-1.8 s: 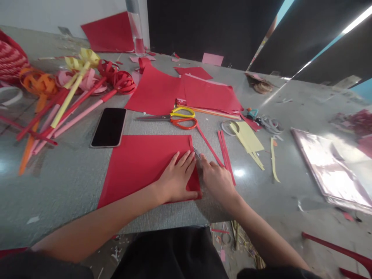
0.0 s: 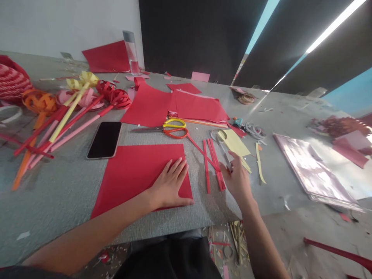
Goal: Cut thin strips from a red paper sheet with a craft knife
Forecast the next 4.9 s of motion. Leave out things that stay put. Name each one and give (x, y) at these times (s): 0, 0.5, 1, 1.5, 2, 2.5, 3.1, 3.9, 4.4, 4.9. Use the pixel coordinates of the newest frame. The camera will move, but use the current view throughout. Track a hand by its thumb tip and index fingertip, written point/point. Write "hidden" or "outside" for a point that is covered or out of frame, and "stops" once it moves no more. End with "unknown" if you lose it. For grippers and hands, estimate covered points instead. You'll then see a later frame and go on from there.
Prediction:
red paper sheet: (142, 176) (145, 168) (149, 185) (158, 190) (167, 189) (165, 185) stops
silver craft knife: (226, 158) (236, 168) (235, 170) (239, 177) stops
left hand: (194, 205)/(187, 168) (186, 208)/(187, 181) (174, 243)/(178, 235) (143, 246)/(151, 243) (148, 242)/(153, 242) (152, 227)/(148, 234) (150, 225)/(144, 236) (149, 225)/(143, 238) (147, 225)/(141, 240) (189, 253)/(189, 230)
right hand: (221, 164)/(227, 154) (236, 174)/(236, 170) (234, 178)/(237, 170) (183, 234)/(180, 227) (188, 230)/(186, 230) (184, 215)/(192, 217) (183, 216)/(192, 217) (187, 217)/(194, 217) stops

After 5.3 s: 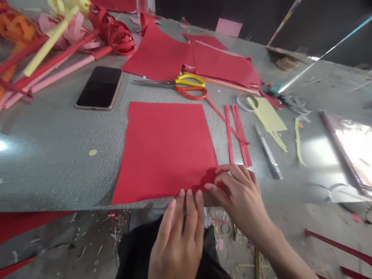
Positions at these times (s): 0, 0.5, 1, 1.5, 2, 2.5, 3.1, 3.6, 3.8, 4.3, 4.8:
red paper sheet: (166, 149) (165, 149) (165, 150) (164, 152) (164, 152) (164, 152) (164, 150) (163, 151) (164, 150) (164, 149) (136, 178)
left hand: (198, 223)/(199, 197) (200, 223)/(206, 195) (199, 224)/(199, 197) (214, 220)/(206, 195) (213, 210)/(211, 190) (200, 210)/(208, 191) (198, 207)/(206, 191) (198, 209)/(212, 191) (198, 208)/(212, 192) (205, 214)/(209, 194) unknown
right hand: (207, 183)/(215, 188) (206, 181)/(218, 187) (210, 179)/(219, 186) (209, 180)/(219, 187) (222, 177)/(226, 179) (230, 185)/(223, 180) (220, 179)/(225, 185) (221, 185)/(225, 182) (223, 186)/(226, 183) (228, 197)/(214, 188) (203, 158)/(197, 154)

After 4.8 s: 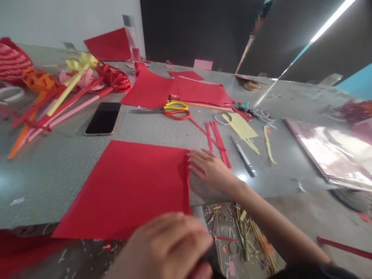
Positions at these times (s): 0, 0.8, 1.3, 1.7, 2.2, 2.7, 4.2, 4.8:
red paper sheet: (137, 188) (139, 160) stops
silver craft knife: (243, 157) (243, 157) (243, 157) (243, 157) (242, 154) (241, 152) (206, 194) (203, 189)
right hand: (191, 166)/(186, 164) (182, 149)/(186, 149) (185, 164)/(189, 164) (188, 183)/(189, 173) (220, 139)/(217, 137) (242, 158)/(242, 158) (228, 214)/(214, 204) (224, 208)/(209, 197)

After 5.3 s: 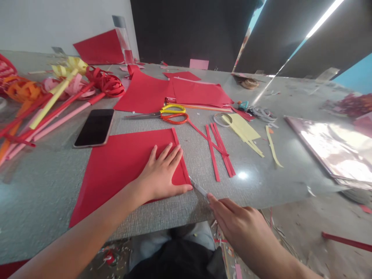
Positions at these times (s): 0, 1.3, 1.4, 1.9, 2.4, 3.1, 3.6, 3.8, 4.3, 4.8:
silver craft knife: (203, 191) (195, 166) (193, 163) (189, 152) (185, 141) (188, 148) (223, 150) (234, 145) (248, 150) (248, 153)
thin red paper strip: (212, 153) (212, 153) (212, 153) (212, 153) (212, 153) (212, 153) (219, 148) (223, 151) (227, 154) (227, 154)
thin red paper strip: hidden hidden hidden hidden hidden (174, 138) (218, 158) stops
thin red paper strip: (206, 138) (206, 138) (206, 138) (206, 138) (206, 138) (206, 138) (209, 138) (214, 138) (219, 143) (219, 143)
right hand: (223, 209)/(210, 196) (203, 174)/(197, 166) (201, 171)/(196, 163) (195, 157)/(192, 153) (189, 144)/(188, 145) (184, 153)/(185, 143) (218, 153)/(223, 143) (228, 146)/(230, 139) (252, 154)/(250, 153) (252, 157)/(252, 154)

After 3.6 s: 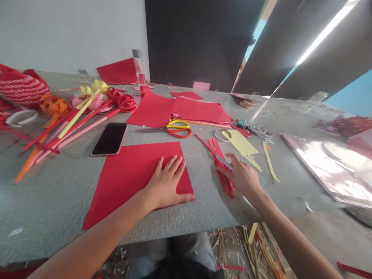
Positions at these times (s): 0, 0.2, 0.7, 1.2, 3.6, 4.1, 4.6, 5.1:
red paper sheet: (141, 180) (141, 179) (141, 179) (144, 179) (165, 180) (172, 173) stops
silver craft knife: (224, 163) (234, 158) (248, 163) (248, 167) (250, 173) stops
thin red paper strip: (221, 161) (224, 164) (228, 166) stops
thin red paper strip: (212, 151) (216, 152) (221, 157) stops
left hand: (195, 199)/(186, 164) (195, 198)/(186, 164) (194, 201)/(187, 166) (193, 211)/(189, 171) (164, 224)/(166, 214) (161, 208)/(167, 205) (164, 205)/(167, 204) (161, 205)/(152, 214)
right hand: (220, 165)/(225, 156) (229, 160)/(231, 153) (251, 168)/(250, 167) (252, 171)/(252, 168) unknown

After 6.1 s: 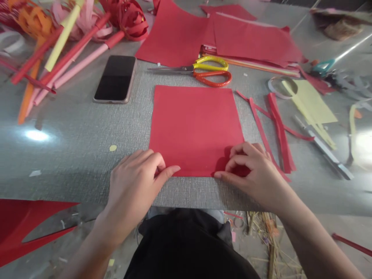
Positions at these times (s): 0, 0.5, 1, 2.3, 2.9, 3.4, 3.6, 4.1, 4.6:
red paper sheet: (195, 130) (192, 137) (191, 139) (191, 140) (192, 141) (191, 141) (190, 141) (190, 141) (188, 138)
left hand: (175, 167)/(158, 177) (168, 179)/(155, 193) (156, 187)/(152, 197) (206, 228)/(213, 203) (212, 216)/(206, 186) (170, 222)/(166, 193) (158, 226)/(153, 198) (217, 223)/(218, 192) (220, 205)/(214, 177)
right hand: (213, 173)/(227, 176) (217, 175)/(232, 178) (217, 180)/(233, 179) (217, 176)/(232, 178) (218, 176)/(232, 178) (216, 178)/(232, 178) (216, 178)/(232, 178) (215, 175)/(229, 177) (232, 168)/(245, 172)

